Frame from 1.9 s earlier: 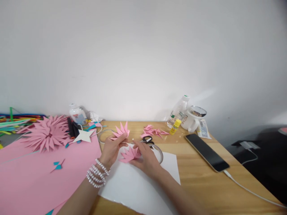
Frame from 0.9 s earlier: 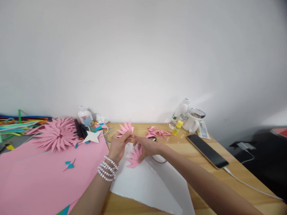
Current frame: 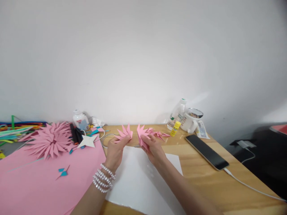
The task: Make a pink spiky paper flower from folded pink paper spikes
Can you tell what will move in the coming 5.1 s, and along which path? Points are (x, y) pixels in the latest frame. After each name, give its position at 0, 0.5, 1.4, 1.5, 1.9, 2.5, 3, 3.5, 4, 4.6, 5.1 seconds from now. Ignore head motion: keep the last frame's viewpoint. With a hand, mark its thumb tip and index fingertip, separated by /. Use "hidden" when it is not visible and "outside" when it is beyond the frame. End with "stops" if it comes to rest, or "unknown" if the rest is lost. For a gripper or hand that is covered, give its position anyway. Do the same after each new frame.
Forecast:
pink spiky paper flower section: (124, 134) (130, 136) (130, 138) (130, 138) (130, 139) (130, 139) (130, 141) (128, 136) (129, 137) stops
pink spiky paper flower section: (143, 136) (143, 137) (142, 141) (142, 141) (142, 142) (142, 143) (142, 146) stops
left hand: (131, 136)/(129, 139) (135, 139)/(133, 141) (136, 141)/(134, 142) (136, 142)/(134, 143) (136, 142)/(135, 143) (136, 143)/(135, 144) (137, 144)/(134, 145) (133, 139)/(133, 140) (135, 139)/(135, 140) (133, 140)/(131, 140) (135, 141)/(133, 142)
right hand: (142, 136)/(144, 137) (143, 136)/(146, 136) (142, 137)/(144, 131) (143, 137)/(144, 133) (142, 138)/(143, 134) (141, 140)/(142, 136) (141, 140)/(140, 136) (143, 138)/(141, 134) (142, 139)/(143, 134) (139, 143)/(141, 136) (143, 139)/(144, 135)

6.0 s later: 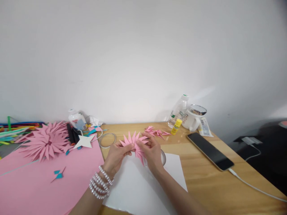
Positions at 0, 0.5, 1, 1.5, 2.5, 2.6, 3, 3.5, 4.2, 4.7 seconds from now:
pink spiky paper flower section: (128, 141) (128, 140) (128, 141) (125, 145) (130, 142) (130, 142) (134, 144) (129, 155) (124, 161) (124, 161)
pink spiky paper flower section: (140, 146) (139, 145) (139, 145) (137, 146) (140, 137) (140, 137) (144, 139) (138, 152) (136, 170) (136, 170)
left hand: (135, 145)/(133, 147) (135, 144)/(133, 146) (135, 145)/(133, 147) (133, 147)/(130, 148) (132, 142)/(133, 141) (133, 143)/(133, 141) (140, 144)/(139, 142) (136, 153)/(134, 151) (118, 169)/(113, 162) (138, 204)/(136, 198)
right hand: (139, 141)/(142, 135) (138, 142)/(143, 134) (138, 143)/(145, 136) (135, 146)/(137, 137) (139, 143)/(142, 131) (138, 145)/(140, 131) (141, 143)/(145, 131) (134, 151)/(140, 139) (143, 164)/(142, 142) (162, 196)/(156, 166)

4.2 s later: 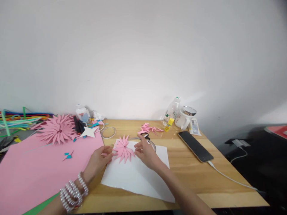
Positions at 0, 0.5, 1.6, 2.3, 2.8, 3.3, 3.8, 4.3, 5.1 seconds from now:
folded pink paper spike: hidden hidden hidden (145, 127) (143, 132) (141, 139) (144, 138) (140, 137) (141, 138)
left hand: (116, 153)/(113, 149) (130, 179)/(129, 176) (127, 142)/(128, 138) (137, 133)/(138, 135) (135, 134)/(135, 134) (143, 141)/(142, 136) (144, 140)/(145, 138) (142, 140)/(141, 136) (143, 140)/(141, 137)
right hand: (136, 152)/(137, 135) (148, 173)/(146, 153) (184, 142)/(204, 134) (148, 130)/(146, 125) (142, 132)/(137, 123) (144, 139)/(147, 122) (147, 137)/(151, 124) (143, 139)/(144, 144) (142, 140)/(142, 143)

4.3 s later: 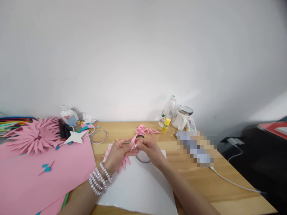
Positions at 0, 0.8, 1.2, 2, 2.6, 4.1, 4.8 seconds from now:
folded pink paper spike: (134, 142) (135, 142) (135, 142) (132, 142) (132, 142) (130, 146) (130, 139)
left hand: (136, 145)/(136, 140) (137, 145)/(135, 142) (137, 145)/(135, 143) (134, 142)/(134, 143) (133, 141)/(134, 139) (123, 148)/(129, 136) (128, 141)/(129, 134)
right hand: (137, 143)/(138, 149) (137, 145)/(136, 149) (138, 145)/(136, 147) (145, 135)/(144, 137) (143, 138)/(142, 137) (138, 148)/(130, 147) (144, 137)/(144, 140)

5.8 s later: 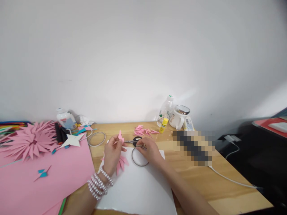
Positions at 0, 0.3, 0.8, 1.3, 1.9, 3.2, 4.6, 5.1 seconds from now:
thin white tape roll: (140, 156) (139, 155) (134, 141) (134, 140) (133, 140) (134, 139) (136, 142) (135, 141)
folded pink paper spike: (121, 138) (123, 139) (120, 138) (127, 140) (123, 140) (121, 141) (125, 144) (125, 144)
left hand: (125, 138)/(124, 138) (127, 139)/(125, 140) (125, 138)/(124, 139) (132, 142)/(130, 142) (129, 140)/(128, 140) (130, 142)/(128, 142) (134, 145)/(134, 150) (135, 145)/(135, 148)
right hand: (138, 147)/(138, 145) (141, 145)/(139, 145) (141, 140)/(140, 137) (139, 142)/(141, 133) (136, 148)/(133, 143) (135, 151)/(130, 147) (139, 146)/(140, 152) (138, 144)/(140, 149)

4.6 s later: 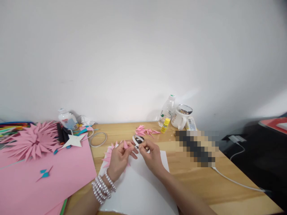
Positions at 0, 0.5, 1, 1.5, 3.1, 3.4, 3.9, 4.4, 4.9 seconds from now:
thin white tape roll: (137, 143) (136, 142) (143, 152) stops
folded pink paper spike: (126, 145) (126, 144) (123, 141) (129, 145) (133, 150) (133, 150) (135, 147) (135, 146) (137, 150)
left hand: (135, 146)/(135, 151) (136, 146)/(136, 149) (132, 141)/(133, 142) (132, 141)/(137, 141) unknown
right hand: (140, 146)/(142, 152) (139, 145)/(141, 150) (140, 142)/(143, 147) (142, 140)/(142, 144) (136, 149)/(137, 154) (136, 149)/(138, 154) (138, 146)/(139, 150) stops

